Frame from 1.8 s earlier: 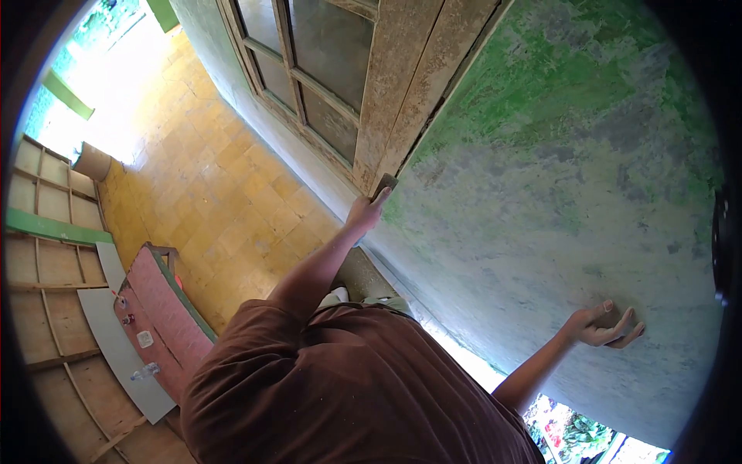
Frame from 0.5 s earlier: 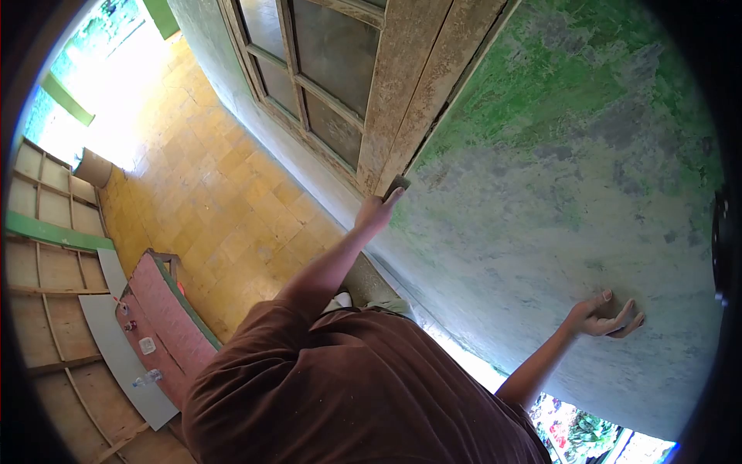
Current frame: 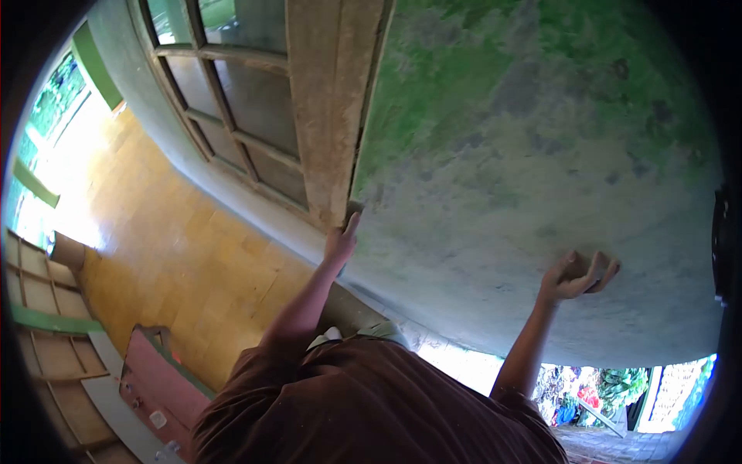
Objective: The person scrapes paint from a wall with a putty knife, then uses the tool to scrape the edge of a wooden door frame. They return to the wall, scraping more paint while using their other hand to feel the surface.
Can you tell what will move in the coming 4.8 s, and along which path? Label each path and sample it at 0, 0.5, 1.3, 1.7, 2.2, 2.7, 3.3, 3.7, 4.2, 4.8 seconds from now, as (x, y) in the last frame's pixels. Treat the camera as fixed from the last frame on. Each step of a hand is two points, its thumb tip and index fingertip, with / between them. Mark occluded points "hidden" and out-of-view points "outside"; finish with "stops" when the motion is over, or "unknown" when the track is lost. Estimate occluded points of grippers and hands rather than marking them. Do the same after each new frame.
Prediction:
putty knife with green handle: (348, 226) (389, 286) hidden hidden hidden hidden hidden hidden hidden (710, 295)
left hand: (356, 218)/(352, 245) (385, 257)/(409, 269) (358, 280)/(374, 292) (344, 276)/(360, 286) (347, 273)/(362, 283) (348, 273)/(363, 282) (482, 156)/(485, 116) (562, 130)/(590, 58) (561, 128)/(587, 59) unknown
right hand: (575, 251)/(602, 252) (404, 324)/(395, 307) unknown

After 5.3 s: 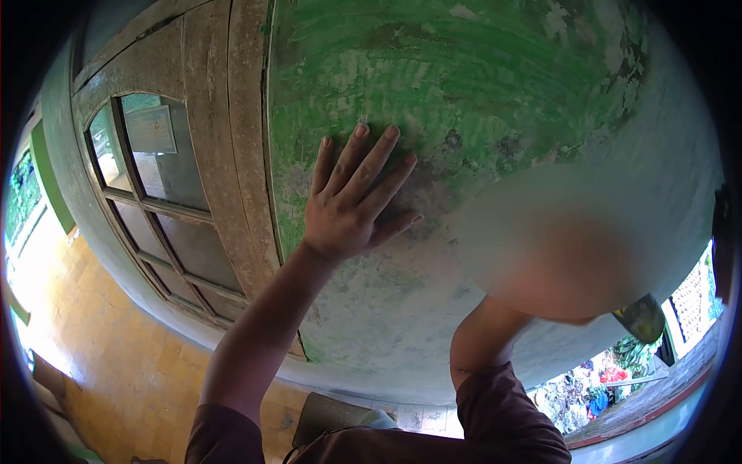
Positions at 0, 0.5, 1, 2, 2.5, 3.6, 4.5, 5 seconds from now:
putty knife with green handle: (591, 276) (599, 268) hidden hidden hidden hidden hidden (571, 224)
right hand: (629, 252)/(597, 261) (629, 244)/(600, 254) (618, 221)/(591, 234) (615, 232)/(578, 244) (608, 219)/(574, 235) (612, 230)/(582, 243) (607, 230)/(585, 242) (608, 213)/(583, 231)

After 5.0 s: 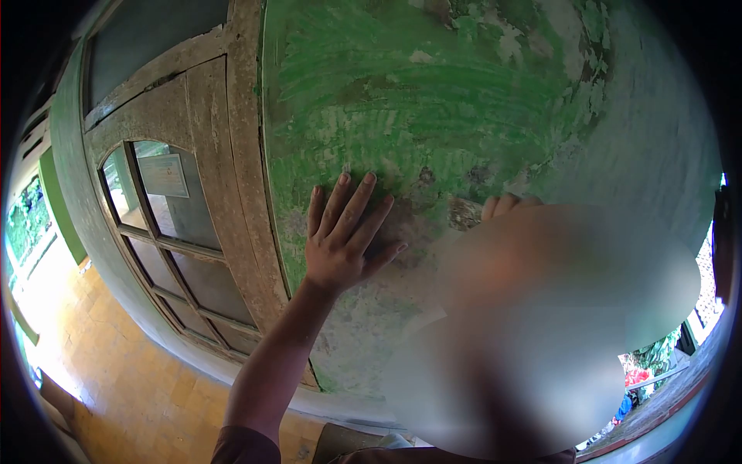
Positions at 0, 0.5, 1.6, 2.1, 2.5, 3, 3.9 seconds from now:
putty knife with green handle: (531, 238) (530, 237) (517, 221) (533, 260) (514, 230) (519, 237) (537, 268)
right hand: (566, 221)/(545, 242) (554, 209)/(537, 224) (568, 215)/(537, 235) (573, 236)/(538, 255) (545, 208)/(519, 232) (559, 216)/(529, 232) (581, 235)/(548, 255)

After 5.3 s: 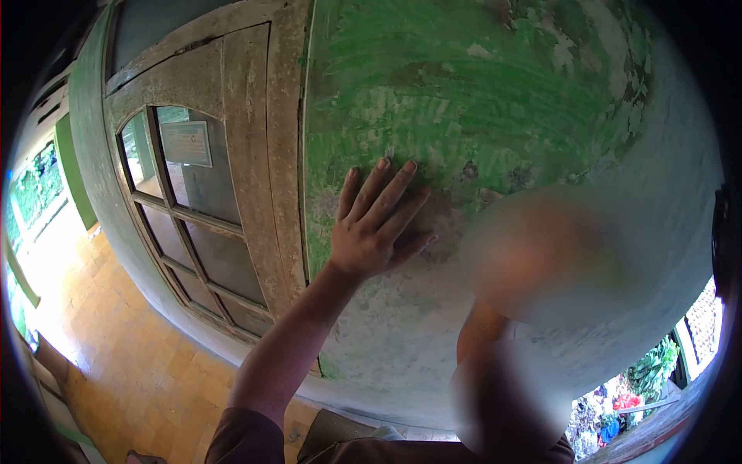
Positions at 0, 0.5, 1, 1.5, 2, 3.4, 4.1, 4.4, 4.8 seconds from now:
putty knife with green handle: hidden (560, 252) (565, 257) (523, 302) (452, 384) (573, 262) (560, 249) (552, 246) (563, 274)
right hand: (600, 228)/(575, 244) (601, 245)/(573, 261) (599, 244)/(573, 256) (530, 293)/(516, 290) (407, 389)/(434, 380) (598, 224)/(579, 253) (603, 235)/(581, 254) (591, 234)/(570, 254) (588, 238)/(568, 260)

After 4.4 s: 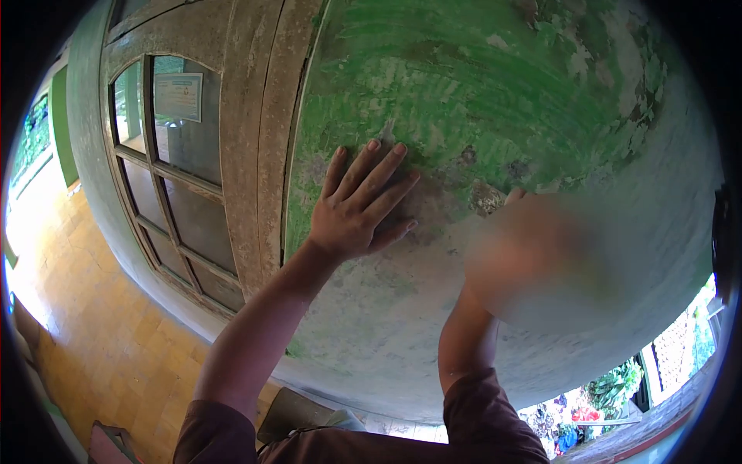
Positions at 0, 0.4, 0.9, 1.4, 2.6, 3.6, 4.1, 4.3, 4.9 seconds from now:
putty knife with green handle: (547, 240) (556, 269) (553, 255) (543, 239) (354, 386) (368, 334) (366, 335) (366, 323) (327, 336)
left hand: (410, 221)/(413, 173) (412, 221)/(415, 175) (410, 220)/(415, 173) (410, 221)/(415, 175) (350, 376)/(352, 369) (371, 308)/(370, 326) (370, 302)/(369, 322) (372, 295)/(369, 317) (331, 295)/(333, 320)
right hand: (587, 234)/(564, 251) (585, 237)/(561, 256) (593, 233)/(567, 253) (578, 230)/(557, 247) (353, 400)/(342, 375) (497, 348)/(499, 347) (503, 357)/(503, 352) stops

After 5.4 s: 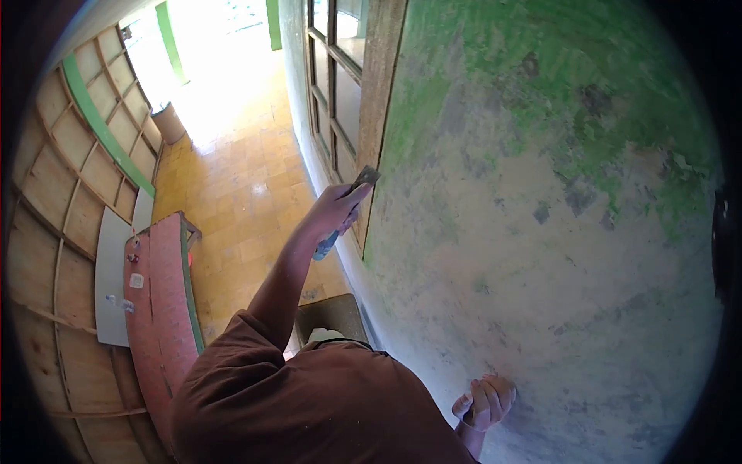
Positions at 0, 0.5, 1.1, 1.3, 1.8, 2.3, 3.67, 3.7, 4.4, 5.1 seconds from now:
putty knife with green handle: (344, 213) (355, 223) (376, 228) (372, 232) (355, 232) (379, 235) (400, 289) (401, 295) (420, 337) (404, 247)
left hand: (370, 184)/(358, 207) (382, 198)/(367, 220) (398, 214)/(381, 233) (401, 215)/(383, 234) (385, 214)/(368, 235) (414, 234)/(392, 249) (428, 277)/(417, 294) (428, 282)/(419, 299) (408, 268)/(416, 295) (369, 235)/(366, 264)
right hand: (470, 392)/(475, 384) (469, 387)/(475, 379) (468, 385)/(473, 376) (467, 383)/(472, 375) (465, 383)/(469, 376) (465, 382)/(469, 377) (451, 371)/(456, 374) (443, 369)/(449, 370) (393, 352)/(415, 353) (348, 254)/(411, 269)

